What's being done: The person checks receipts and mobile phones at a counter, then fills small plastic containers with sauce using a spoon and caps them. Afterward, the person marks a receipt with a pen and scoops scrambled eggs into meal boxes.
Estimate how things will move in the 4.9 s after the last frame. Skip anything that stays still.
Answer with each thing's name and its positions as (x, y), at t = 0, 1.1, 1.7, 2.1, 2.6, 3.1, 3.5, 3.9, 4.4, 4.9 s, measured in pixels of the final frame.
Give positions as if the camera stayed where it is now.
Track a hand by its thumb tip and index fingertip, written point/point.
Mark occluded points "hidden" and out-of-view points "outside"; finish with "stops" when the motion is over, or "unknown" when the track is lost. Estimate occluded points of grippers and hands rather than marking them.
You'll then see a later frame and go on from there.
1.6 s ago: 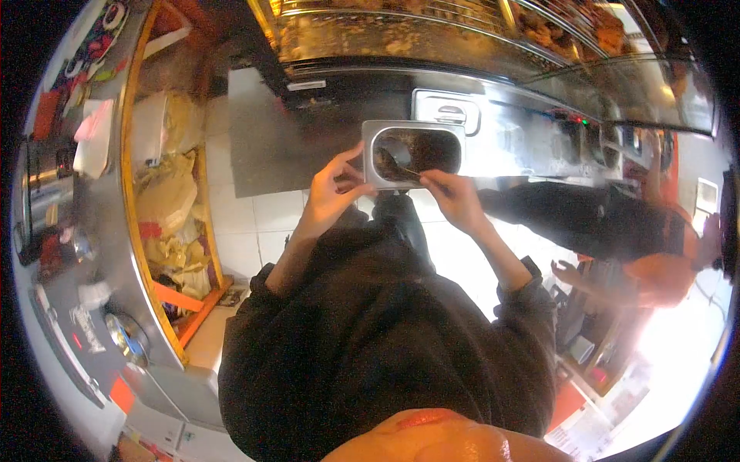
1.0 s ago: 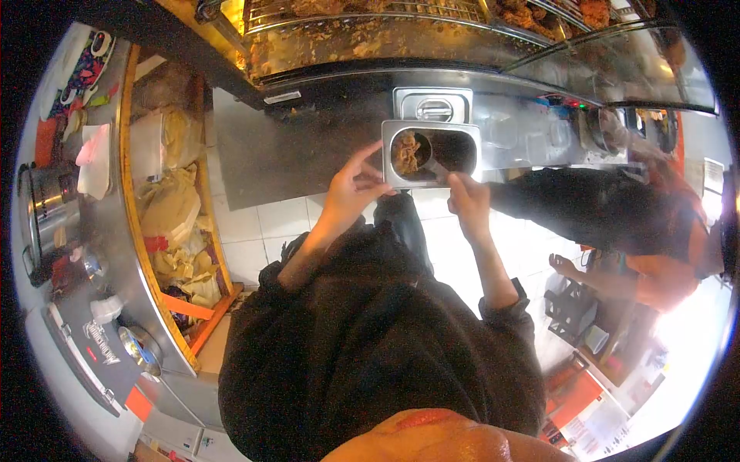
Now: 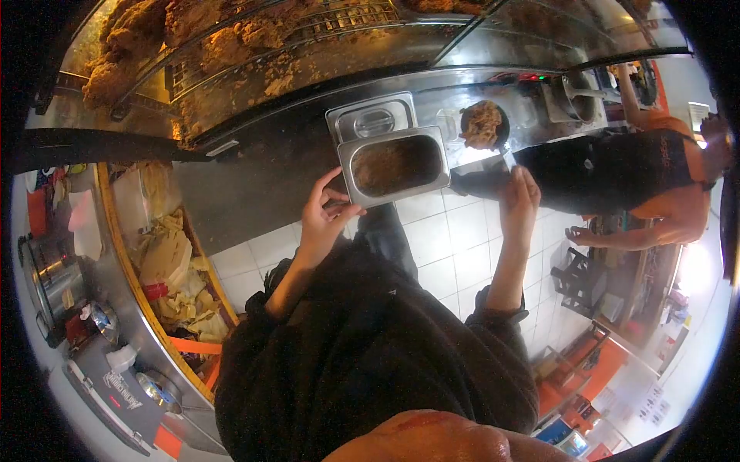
metal sauce ladle: (491, 136) (488, 131) (411, 158) (380, 165) (381, 166) (384, 168) (377, 176) stops
right hand: (519, 166)/(511, 176) (502, 157)/(492, 158) (428, 179)/(429, 178) (394, 186)/(397, 184) (405, 192)/(403, 184) (413, 175)/(409, 179) (402, 200)/(392, 189) (417, 170)/(417, 177) (405, 194)/(396, 185) (412, 187)/(412, 184)

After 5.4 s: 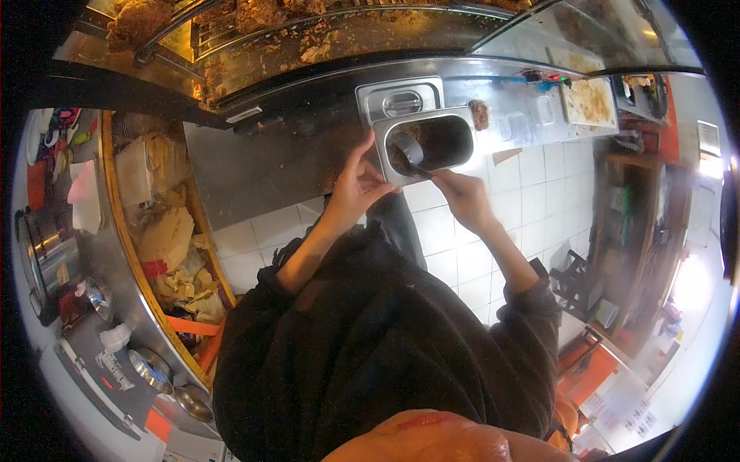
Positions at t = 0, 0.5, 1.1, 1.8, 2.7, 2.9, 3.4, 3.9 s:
stainless steel food pan: (424, 144) (426, 144) (444, 142) (445, 141) (422, 144) (380, 156) (310, 165) (322, 169)
metal sauce ladle: (409, 158) (421, 155) (551, 134) (538, 134) (421, 142) (381, 152) (381, 152) hidden
stainless steel pan lid: (400, 100) (400, 100) (400, 100) (400, 100) (400, 100) (400, 100) (398, 109) (347, 151)
left hand: (391, 188)/(372, 136) (392, 187)/(372, 134) (400, 186)/(380, 129) (400, 187)/(376, 129) (375, 157)/(373, 140) (339, 168)/(335, 150) (258, 187)/(248, 169) (288, 176)/(289, 161)
right hand: (437, 180)/(434, 171) (454, 169)/(447, 174) (569, 167)/(559, 168) (534, 158)/(536, 149) (405, 164)/(409, 163) (397, 142)/(403, 142) (399, 119)/(386, 107) (366, 157)/(343, 140)

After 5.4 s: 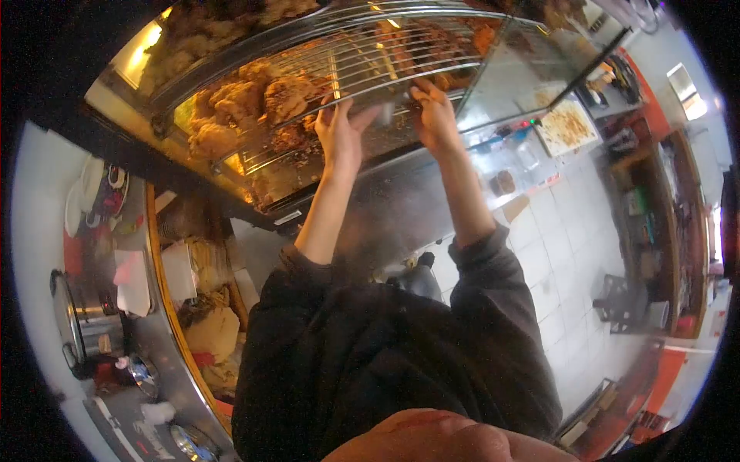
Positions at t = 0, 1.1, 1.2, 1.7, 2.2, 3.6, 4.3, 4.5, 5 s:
stainless steel food pan: (382, 113) hidden hidden hidden (432, 90) (432, 90) (432, 90) hidden hidden
small clear plastic container: (469, 183) (469, 183) (469, 183) (469, 183) (469, 183) hidden (473, 190) (478, 191) (544, 199)
small clear plastic container: (504, 182) (504, 182) (504, 182) (504, 182) (504, 182) hidden (503, 181) (504, 180) (594, 195)
small clear plastic lid: hidden (519, 161) (518, 171) (513, 190) (518, 205) hidden (467, 190) (472, 190) (537, 198)
small clear plastic lid: hidden (540, 151) (541, 159) (537, 176) (541, 189) hidden (510, 178) (512, 177) (600, 194)
left hand: (348, 97)/(345, 90) (539, 163)/(537, 136) (542, 170)/(539, 136) (537, 195)/(529, 159) (538, 215)/(529, 175) (488, 173)/(482, 156) (495, 189)/(475, 176) (502, 187)/(482, 178) (562, 181)/(554, 183)
right hand: (414, 84)/(408, 72) (540, 158)/(531, 145) (543, 164)/(530, 150) (540, 176)/(525, 164) (542, 194)/(536, 174) (498, 180)/(498, 162) (501, 182)/(512, 168) (503, 180)/(513, 164) (602, 194)/(589, 186)

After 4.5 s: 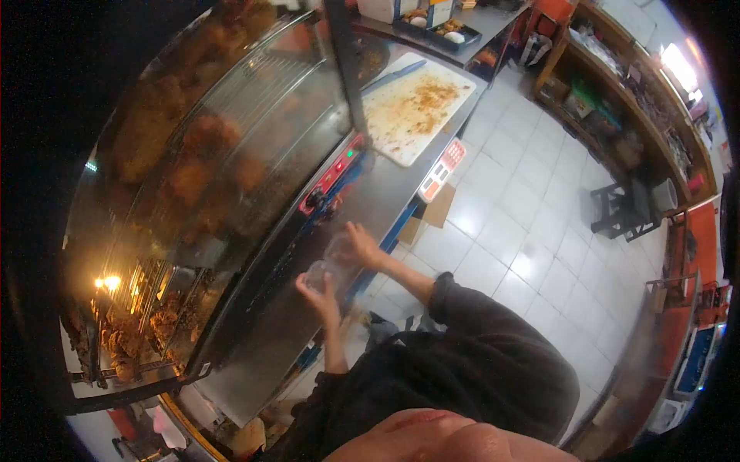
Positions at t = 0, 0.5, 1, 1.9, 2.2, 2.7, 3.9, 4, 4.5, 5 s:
small clear plastic container: (321, 277) (414, 230) (501, 127) (470, 31) (477, 20) hidden (473, 21) stops
small clear plastic container: (342, 249) (462, 197) (526, 123) (491, 25) (483, 17) hidden (479, 18) stops
small clear plastic lid: (321, 275) (402, 233) (493, 134) (466, 34) (473, 23) hidden (473, 20) stops
small clear plastic lid: (342, 247) (460, 196) (525, 124) (491, 25) (482, 17) hidden (479, 18) stops
white paper order slip: hidden hidden hidden hidden hidden hidden (490, 11) outside (487, 7) (492, 9)
left hand: (327, 274)/(307, 273) (409, 210)/(407, 211) (504, 100)/(502, 108) (474, 17)/(465, 20) (490, 13)/(483, 15) (543, 150)/(536, 155) (492, 7)/(485, 2) outside (492, 6)/(488, 5) (533, 26)/(530, 26)
right hand: (335, 256)/(345, 226) (468, 195)/(454, 188) (530, 108)/(523, 115) (493, 16)/(492, 19) (480, 14)/(480, 11) outside (490, 0)/outside (489, 2)/outside outside (530, 23)/(528, 21)

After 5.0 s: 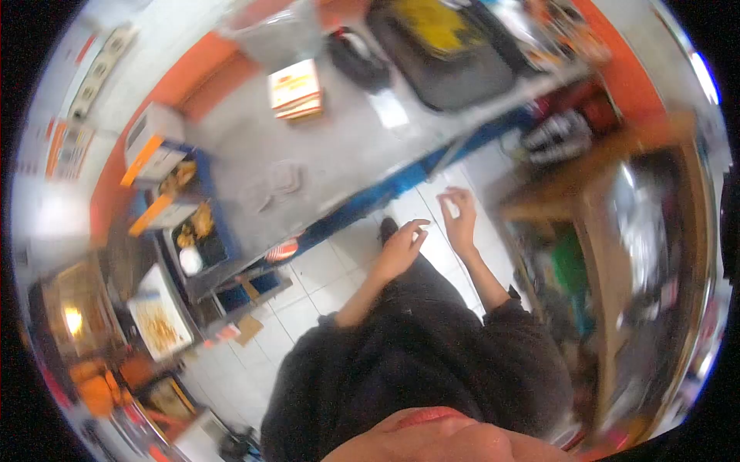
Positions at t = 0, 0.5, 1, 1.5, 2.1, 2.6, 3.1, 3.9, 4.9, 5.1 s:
printed paper receipt: hidden hidden (654, 304) (654, 304) (654, 304) (654, 304) (654, 304) (654, 304) (675, 322) (667, 339)
left hand: (424, 233)/(423, 221) (509, 357)/(510, 354) (571, 394)/(571, 391) (615, 353)/(615, 350) (643, 347)/(642, 344) (639, 334)/(649, 325) (641, 330)/(650, 322) unknown
right hand: (441, 203)/(441, 196) (535, 361)/(537, 358) (574, 402)/(577, 399) (633, 359)/(637, 358) (628, 354)/(630, 350) (650, 336)/(652, 332) (631, 349)/(632, 346) (623, 358)/(627, 350) (677, 324)/(678, 320) (667, 339)/(670, 336)

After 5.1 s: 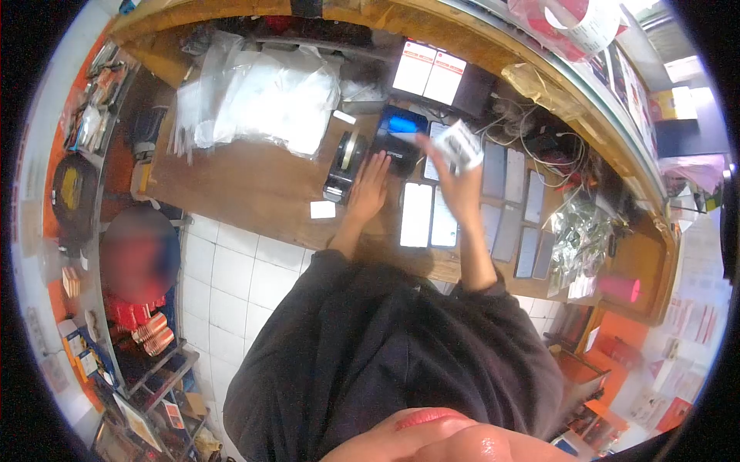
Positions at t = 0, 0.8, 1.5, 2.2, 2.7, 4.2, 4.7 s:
printed paper receipt: (456, 148) (429, 189) (424, 201) (391, 180) (413, 184) (364, 201) (213, 360)
left hand: (384, 182)/(387, 155) (429, 159)/(421, 139) (426, 211)/(426, 201) (396, 178)/(386, 179) (414, 169)/(412, 172) (371, 216)/(365, 189) (217, 390)/(175, 378)
right hand: (428, 155)/(429, 141) (444, 239)/(443, 231) (437, 211)/(437, 208) (443, 113)/(439, 105) (434, 168)/(445, 148) (576, 90)/(581, 75) (271, 345)/(274, 344)

